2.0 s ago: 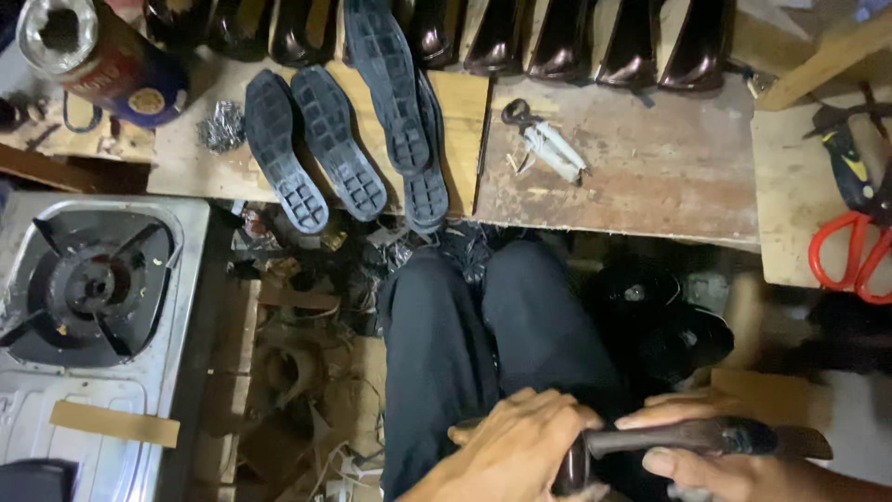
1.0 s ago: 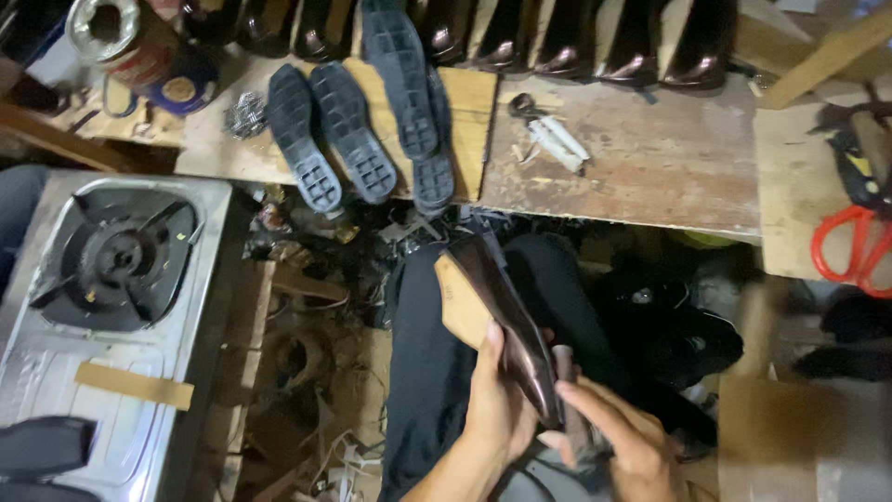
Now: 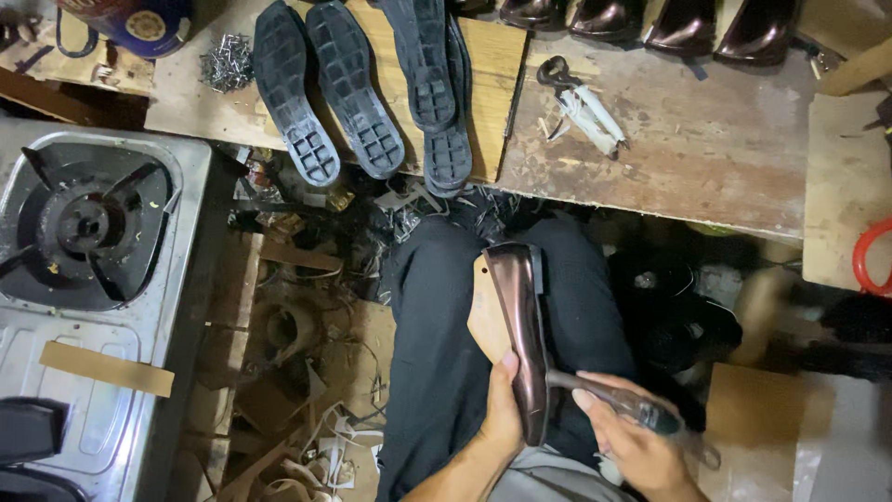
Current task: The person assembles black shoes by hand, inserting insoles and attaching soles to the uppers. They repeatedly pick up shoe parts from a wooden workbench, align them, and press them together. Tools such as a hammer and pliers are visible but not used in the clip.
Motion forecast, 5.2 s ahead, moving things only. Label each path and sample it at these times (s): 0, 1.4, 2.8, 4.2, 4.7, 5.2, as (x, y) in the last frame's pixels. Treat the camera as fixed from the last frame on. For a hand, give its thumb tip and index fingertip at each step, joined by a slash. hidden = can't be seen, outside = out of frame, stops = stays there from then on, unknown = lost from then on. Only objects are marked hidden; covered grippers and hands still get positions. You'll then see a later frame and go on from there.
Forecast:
hammer with white wrapped handle: (641, 424) (652, 392) (675, 370) (697, 467) (653, 389) (632, 392)
glossy dark shoe on wooden last: (513, 332) (538, 388) (522, 350) (573, 383) (514, 323) (515, 325)
left hand: (504, 354)/(535, 362) (532, 328)/(523, 297) (538, 376)/(524, 311) (471, 368)/(477, 349) (504, 347)/(527, 340) (516, 358)/(516, 334)
right hand: (580, 406)/(580, 384) (606, 362)/(592, 349) (629, 357)/(601, 330) (593, 445)/(626, 373) (608, 366)/(589, 349) (579, 372)/(565, 361)

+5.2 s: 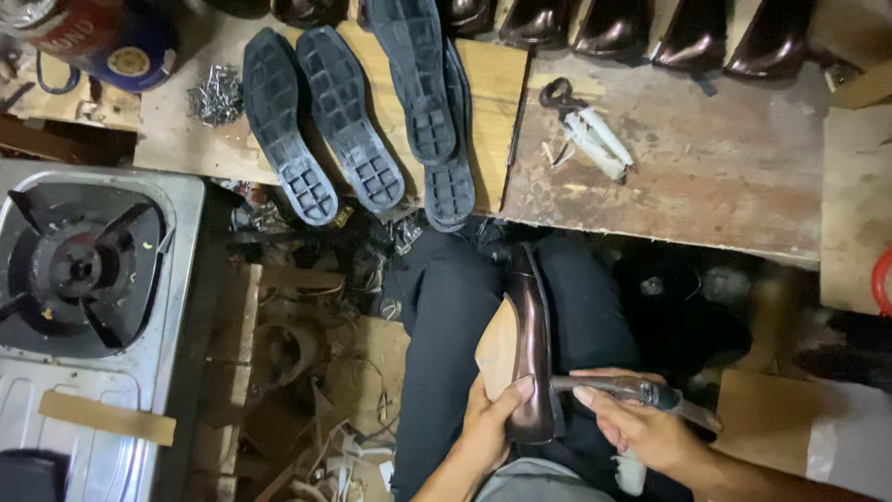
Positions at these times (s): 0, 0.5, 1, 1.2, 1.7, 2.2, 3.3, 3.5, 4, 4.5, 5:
hammer with white wrapped handle: (644, 416) (650, 433) (651, 478) (648, 469) (604, 435) outside (694, 362) (658, 357) (679, 314) (706, 259) (747, 194)
glossy dark shoe on wooden last: (521, 349) (519, 342) (520, 346) (518, 344) (519, 350) (528, 307) (534, 309) (537, 309) (531, 301) (526, 297) (523, 318)
left hand: (523, 384)/(522, 356) (519, 374)/(522, 354) (515, 371)/(530, 355) (514, 373)/(532, 355) (483, 412)/(471, 333) (480, 310)/(475, 292) (485, 304)/(480, 289) (486, 311)/(480, 290) (487, 343)/(464, 282) (485, 336)/(459, 277) (454, 343)/(450, 306)
right hand: (588, 396)/(574, 383) (594, 421)/(580, 399) (580, 447)/(577, 417) (581, 455)/(581, 417) (603, 456)/(601, 398) outside/(754, 486) (655, 391)/(663, 365) (641, 383)/(650, 364) outside/(827, 465) (668, 283)/(708, 240) (699, 282)/(707, 232)

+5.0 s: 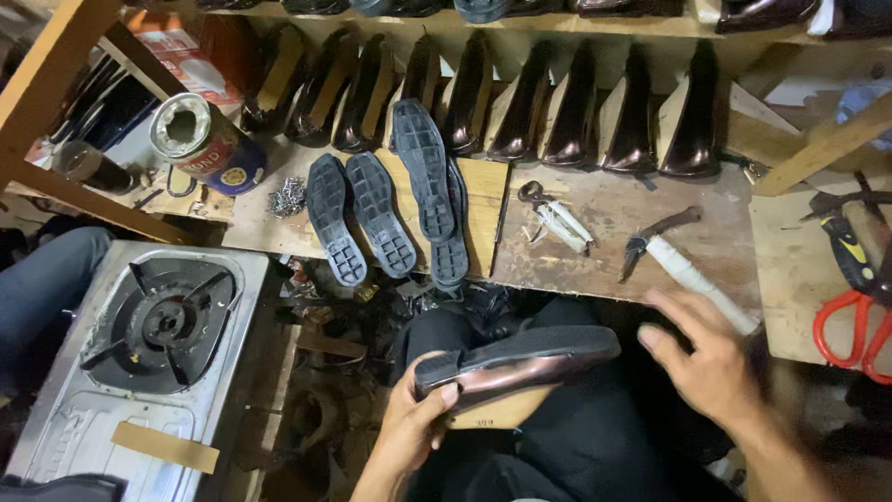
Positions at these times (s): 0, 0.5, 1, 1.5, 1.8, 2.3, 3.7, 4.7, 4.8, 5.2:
glossy dark shoe on wooden last: (513, 371) (560, 409) (524, 411) (537, 397) (527, 406) (656, 265) (745, 116) stops
glossy dark shoe on wooden last: (691, 114) (691, 114) (691, 114) (691, 114) (691, 114) (691, 114) (698, 114) (460, 346) (453, 358) (433, 370)
left hand: (452, 387)/(451, 360) (509, 435)/(497, 382) (513, 426)/(507, 339) (550, 443)/(499, 348) (502, 412)/(487, 354) (481, 356)/(472, 305) (468, 352)/(471, 342) (412, 312)/(407, 282) (407, 322)/(402, 295) (403, 347)/(395, 316)
right hand: (648, 333)/(651, 294) (606, 388)/(598, 352) (576, 382)/(572, 340) (536, 442)/(585, 388) (544, 459)/(575, 393) (663, 345)/(687, 294) (676, 128)/(725, 86) (514, 397)/(503, 354) (503, 357)/(499, 315) (407, 185)/(422, 149)

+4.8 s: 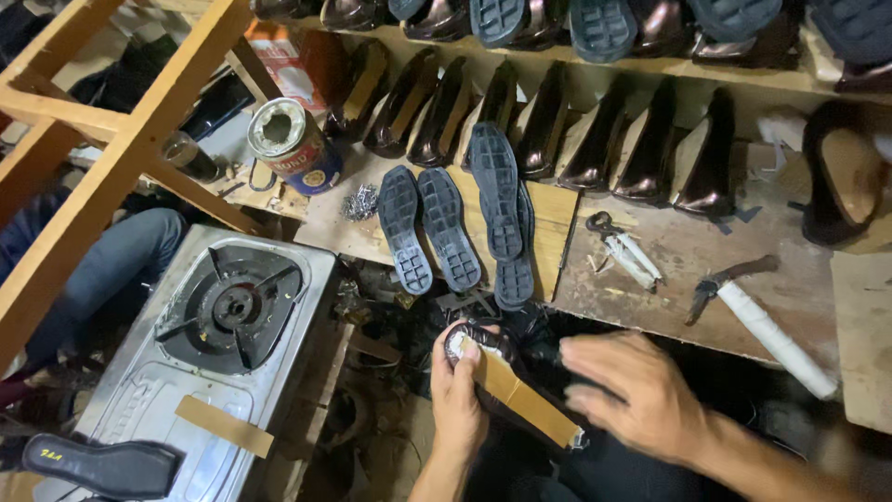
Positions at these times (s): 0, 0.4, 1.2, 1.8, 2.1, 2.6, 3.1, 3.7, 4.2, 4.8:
glossy dark shoe on wooden last: (519, 388) (502, 398) (597, 401) (623, 422) (623, 427) (625, 430) (610, 436) (587, 443) (579, 443) (575, 446)
black rubber sole: (496, 191) (494, 186) (669, 323) (623, 434) (621, 434) (629, 442) (614, 445) (588, 454) (580, 454) (576, 457)
left hand: (473, 345)/(467, 317) (469, 370)/(460, 337) (565, 366)/(555, 325) (540, 376)/(592, 335) (545, 383)/(596, 337) (595, 396)/(592, 339) (572, 399)/(581, 365) (545, 405)/(552, 385) (544, 429)/(549, 395) (548, 428)/(547, 405)
right hand: (571, 394)/(569, 351) (482, 210)/(499, 176) (683, 333)/(674, 317) (645, 448)/(638, 436) (640, 445)/(631, 434) (639, 450)/(632, 443) (623, 462)/(620, 452) (592, 459)/(590, 451) (584, 458)/(582, 452) (577, 459)/(579, 455)

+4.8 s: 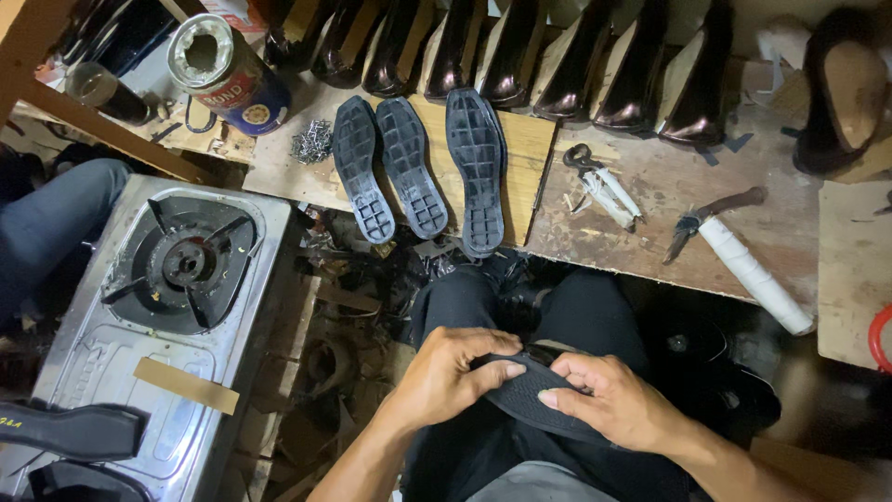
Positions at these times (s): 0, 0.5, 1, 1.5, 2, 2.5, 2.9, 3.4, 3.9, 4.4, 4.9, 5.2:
glossy dark shoe on wooden last: (544, 388) (531, 382) (534, 384) (562, 394) (552, 408) (561, 409) (559, 407) (560, 416) (573, 361) (571, 371) (564, 384) (554, 383)
black rubber sole: (544, 399) (528, 407) (531, 409) (567, 405) (554, 431) (562, 423) (563, 416) (562, 429) (577, 377) (575, 387) (566, 396) (556, 395)
left hand: (514, 373)/(515, 349) (472, 385)/(477, 363) (489, 392)/(488, 369) (536, 446)/(526, 407) (544, 416)/(535, 379) (553, 380)/(542, 361) (554, 376)/(533, 346) (555, 407)/(541, 347) (566, 357)/(552, 319) (558, 373)/(555, 329) (557, 384)/(548, 347) (545, 376)/(537, 339)
right hand: (547, 399)/(549, 395) (565, 416)/(580, 417) (576, 420)/(577, 403) (605, 373)/(595, 325) (577, 407)/(578, 376) (579, 388)/(582, 364) (574, 385)/(575, 362) (573, 402)/(570, 374) (588, 367)/(593, 336) (574, 379)/(580, 350) (567, 387)/(573, 361) (554, 399)/(568, 367)

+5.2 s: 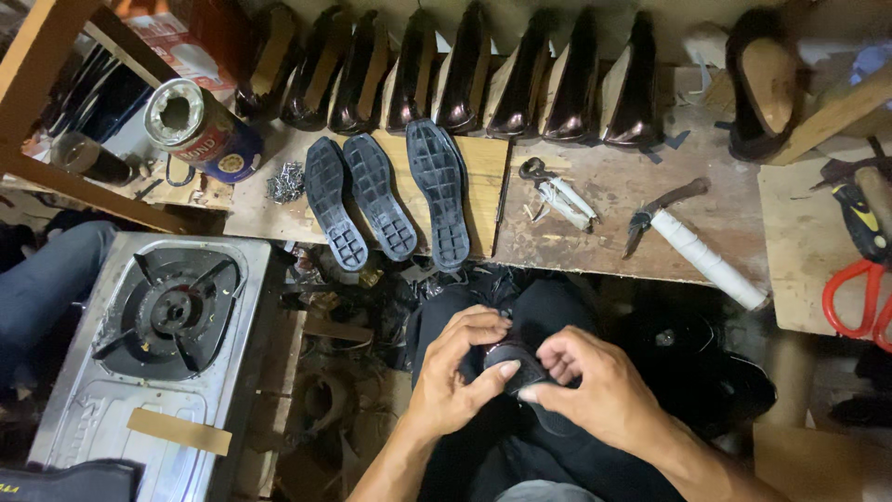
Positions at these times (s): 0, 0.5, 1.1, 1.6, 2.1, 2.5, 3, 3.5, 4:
glossy dark shoe on wooden last: (527, 376) (516, 380) (496, 392) (496, 408) (493, 414) (524, 423) (517, 408) (535, 418) (523, 412)
black rubber sole: (530, 388) (516, 392) (497, 406) (496, 423) (494, 429) (525, 433) (520, 425) (540, 434) (525, 437)
left hand: (515, 370)/(504, 336) (493, 379)/(486, 354) (483, 409)/(468, 374) (480, 425)/(459, 403) (478, 441)/(458, 411) (521, 452)/(531, 395) (522, 442)/(530, 369) (530, 460)/(541, 380) (529, 460)/(542, 380)
right hand: (531, 394)/(541, 361) (518, 394)/(534, 376) (520, 406)/(535, 397) (523, 416)/(542, 405) (526, 420)/(540, 407) (533, 429)/(539, 408) (559, 417)/(560, 383) (578, 432)/(562, 392) (561, 439)/(558, 397)

